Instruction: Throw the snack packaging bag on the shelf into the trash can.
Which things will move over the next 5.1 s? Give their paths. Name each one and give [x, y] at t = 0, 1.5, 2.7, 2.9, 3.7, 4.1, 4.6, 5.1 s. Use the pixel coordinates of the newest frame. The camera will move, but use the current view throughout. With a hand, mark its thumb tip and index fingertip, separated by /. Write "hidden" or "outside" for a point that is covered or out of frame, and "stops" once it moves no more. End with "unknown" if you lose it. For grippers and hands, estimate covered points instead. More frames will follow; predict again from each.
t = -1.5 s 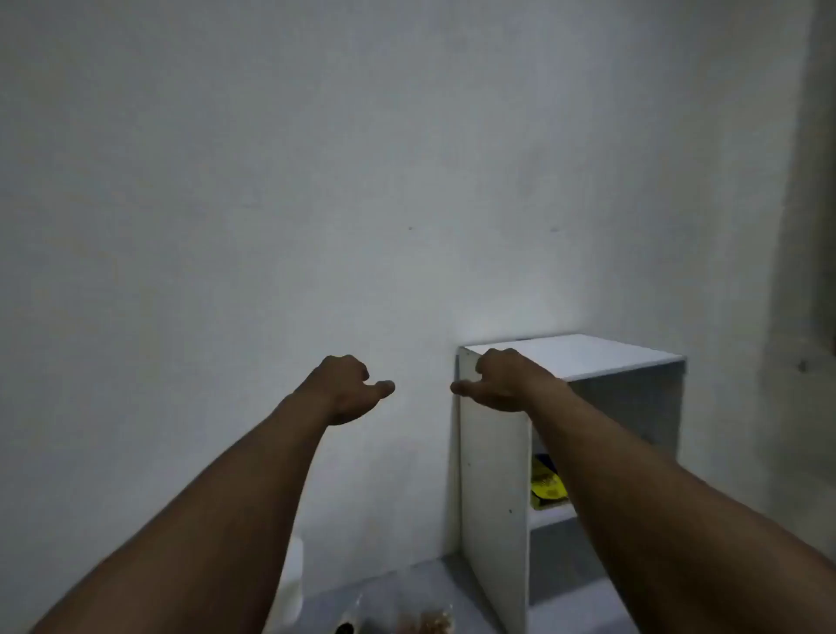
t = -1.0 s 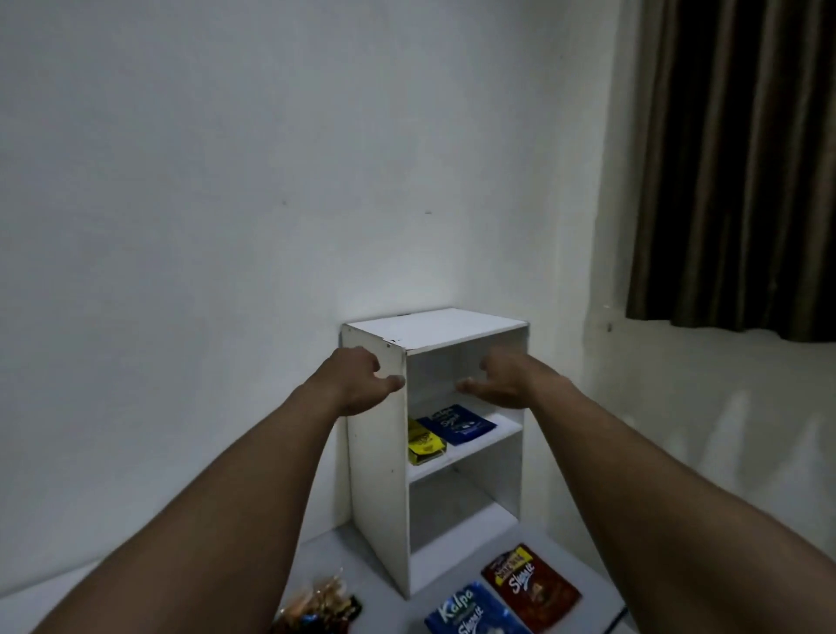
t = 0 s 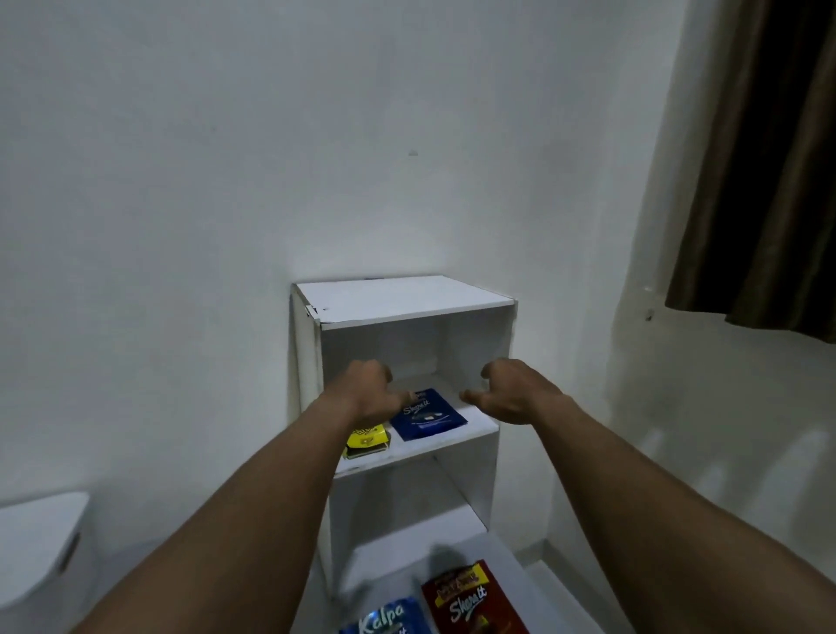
yellow snack box: [367, 438] [370, 416] [425, 404] [479, 418] [709, 628] outside outside outside
dark blue Kalpa pouch: [426, 414] [406, 425] [473, 421] [536, 443] outside outside outside outside
left hand: [415, 394]/[391, 383] [386, 417]/[369, 422] [422, 403]/[409, 393] [474, 419]/[460, 397] [691, 622]/[679, 583] outside outside [686, 625]/[662, 589]
right hand: [460, 392]/[483, 389] [420, 425]/[433, 413] [502, 399]/[497, 394] [571, 427]/[564, 419] outside outside outside [746, 630]/[760, 621]

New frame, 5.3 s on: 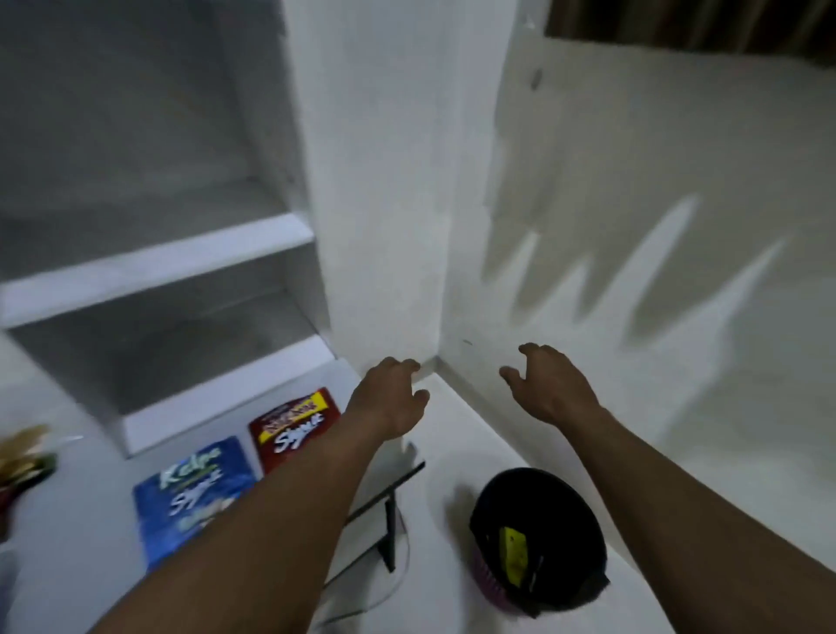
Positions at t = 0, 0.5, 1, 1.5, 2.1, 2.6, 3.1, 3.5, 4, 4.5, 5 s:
bright blue Kalpa pouch: [196, 499] [196, 499] [196, 499] [203, 503] [221, 501] [204, 469] [230, 404] [354, 370] [533, 432] [546, 486] [531, 501]
red beng-beng pouch: [295, 430] [295, 430] [295, 430] [297, 441] [298, 433] [290, 402] [341, 373] [466, 382] [616, 463] [603, 513] [544, 532]
left hand: [425, 386]/[415, 360] [192, 437]/[180, 413] [205, 484]/[169, 461] [203, 500]/[128, 483] [163, 485]/[158, 489] [158, 457]/[159, 449] [199, 381]/[206, 357] [333, 325]/[342, 318] [512, 394]/[518, 386] [529, 460]/[534, 451] [529, 487]/[522, 477]
right hand: [504, 366]/[524, 349] [286, 386]/[311, 363] [291, 437]/[316, 408] [287, 448]/[313, 395] [294, 435]/[306, 393] [299, 393]/[302, 368] [360, 354]/[362, 343] [496, 353]/[495, 345] [635, 444]/[639, 433] [611, 499]/[612, 478] [585, 520]/[580, 509]

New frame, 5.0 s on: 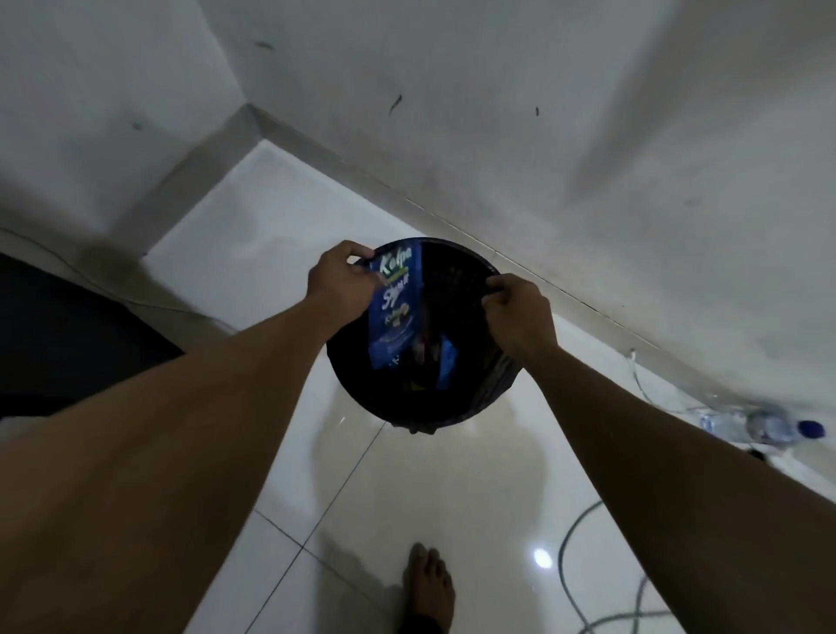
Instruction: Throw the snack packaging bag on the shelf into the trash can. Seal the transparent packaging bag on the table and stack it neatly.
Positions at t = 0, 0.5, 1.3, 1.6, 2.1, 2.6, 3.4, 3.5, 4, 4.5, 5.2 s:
bright blue Kalpa pouch: [396, 302] [359, 399] hidden hidden hidden hidden hidden hidden hidden hidden hidden
left hand: [389, 279]/[376, 264] [264, 200]/[248, 169] unknown
right hand: [492, 300]/[484, 285] [426, 201]/[453, 164] unknown

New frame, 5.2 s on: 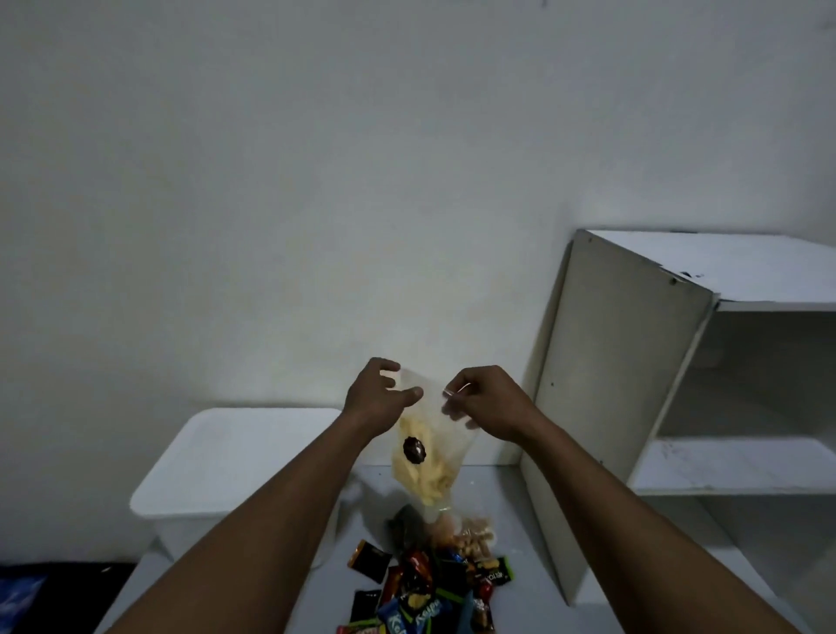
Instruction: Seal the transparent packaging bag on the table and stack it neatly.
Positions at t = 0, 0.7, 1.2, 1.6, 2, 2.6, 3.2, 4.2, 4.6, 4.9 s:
clear bag of yellow snack sticks: [426, 443] [421, 448] [427, 445] [428, 432] [431, 419] [422, 417] [421, 411] [428, 410] [428, 417] [422, 417]
left hand: [423, 389]/[402, 374] [420, 378]/[418, 384] [413, 370]/[411, 374] [409, 356]/[413, 361] [420, 349]/[420, 357] [414, 341]/[418, 351] [410, 336]/[410, 343] [428, 345]/[424, 349] [406, 350]/[410, 353] [403, 351]/[408, 357]
right hand: [449, 395]/[449, 402] [436, 377]/[439, 384] [435, 372]/[436, 382] [451, 369]/[451, 377] [449, 354]/[446, 359] [443, 350]/[442, 357] [451, 342]/[446, 346] [478, 358]/[482, 362] [465, 360]/[464, 364] [449, 357]/[449, 365]

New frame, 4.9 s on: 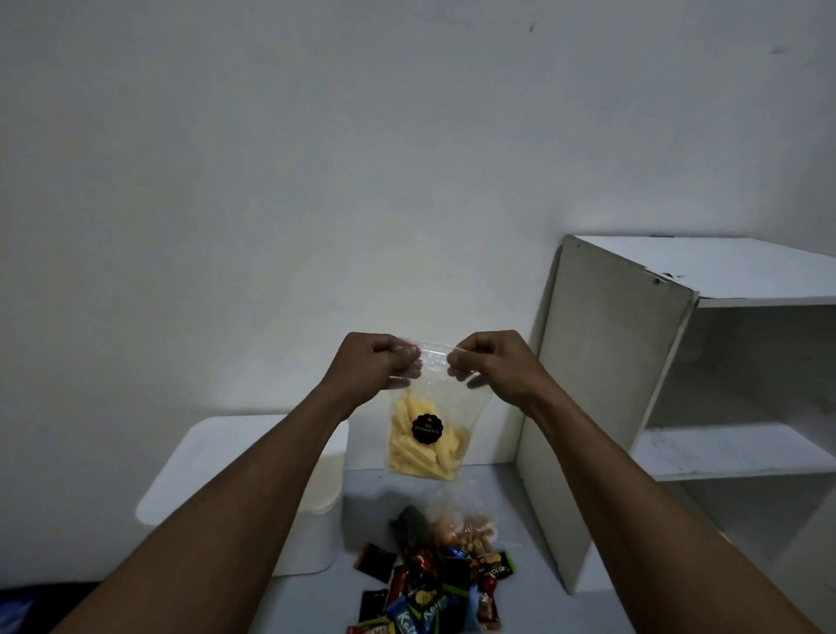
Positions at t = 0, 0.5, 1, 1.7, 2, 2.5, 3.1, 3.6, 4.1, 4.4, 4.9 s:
clear bag of yellow snack sticks: [432, 413] [429, 416] [413, 410] [429, 417] [427, 419] [426, 429] [429, 420] [424, 421] [419, 417] [432, 419] [432, 398]
left hand: [411, 352]/[415, 357] [421, 357]/[421, 360] [406, 349]/[406, 360] [430, 356]/[428, 360] [428, 358]/[424, 364] [429, 362]/[428, 364] [432, 357]/[429, 361] [424, 354]/[429, 357] [411, 343]/[421, 354] [416, 345]/[427, 362] [440, 337]/[418, 346]
right hand: [454, 356]/[454, 364] [446, 362]/[446, 368] [442, 360]/[442, 366] [467, 369]/[464, 371] [467, 373]/[464, 375] [466, 381]/[466, 386] [456, 370]/[456, 379] [448, 363]/[446, 372] [445, 367]/[442, 375] [451, 369]/[449, 382] [448, 352]/[446, 365]

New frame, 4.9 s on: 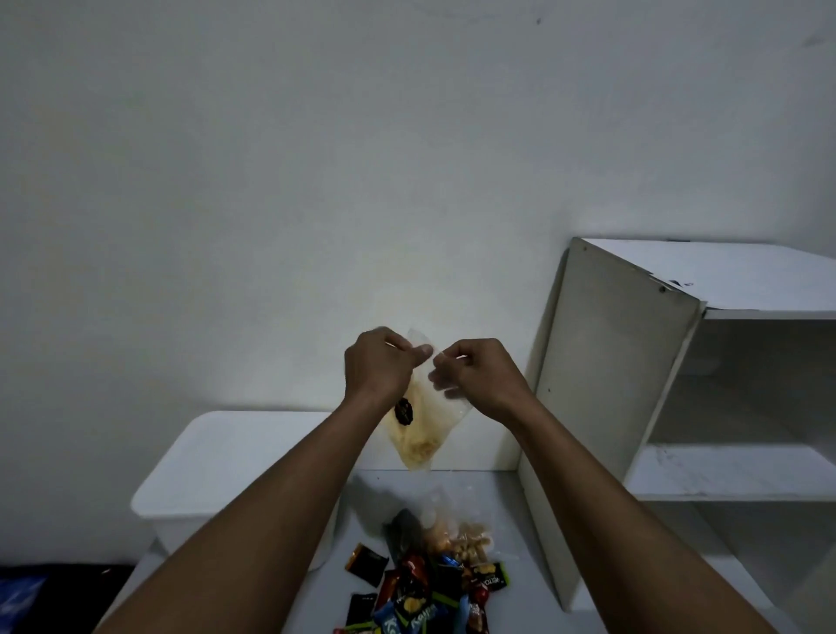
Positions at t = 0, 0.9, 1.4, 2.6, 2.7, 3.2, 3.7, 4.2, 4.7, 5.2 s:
clear bag of yellow snack sticks: [421, 404] [409, 404] [402, 417] [403, 443] [403, 443] [398, 448] stops
clear bag of dark snacks: [404, 529] [404, 529] [404, 529] [404, 529] [404, 529] [404, 529] [428, 518] [420, 512] [416, 494] [409, 471]
left hand: [431, 342]/[409, 350] [411, 359]/[416, 362] [406, 368]/[395, 349] [372, 443]/[374, 427] [378, 441]/[373, 428] [400, 458]/[386, 445] [423, 521]/[413, 519] [417, 473]/[419, 474] [407, 453]/[414, 454] [405, 408]/[413, 414]
right hand: [439, 357]/[437, 370] [438, 372]/[430, 375] [447, 382]/[438, 380] [418, 437]/[423, 435] [419, 439]/[425, 437] [431, 453]/[438, 441] [455, 499]/[458, 504] [429, 490]/[423, 487] [425, 461]/[423, 469] [411, 430]/[422, 422]

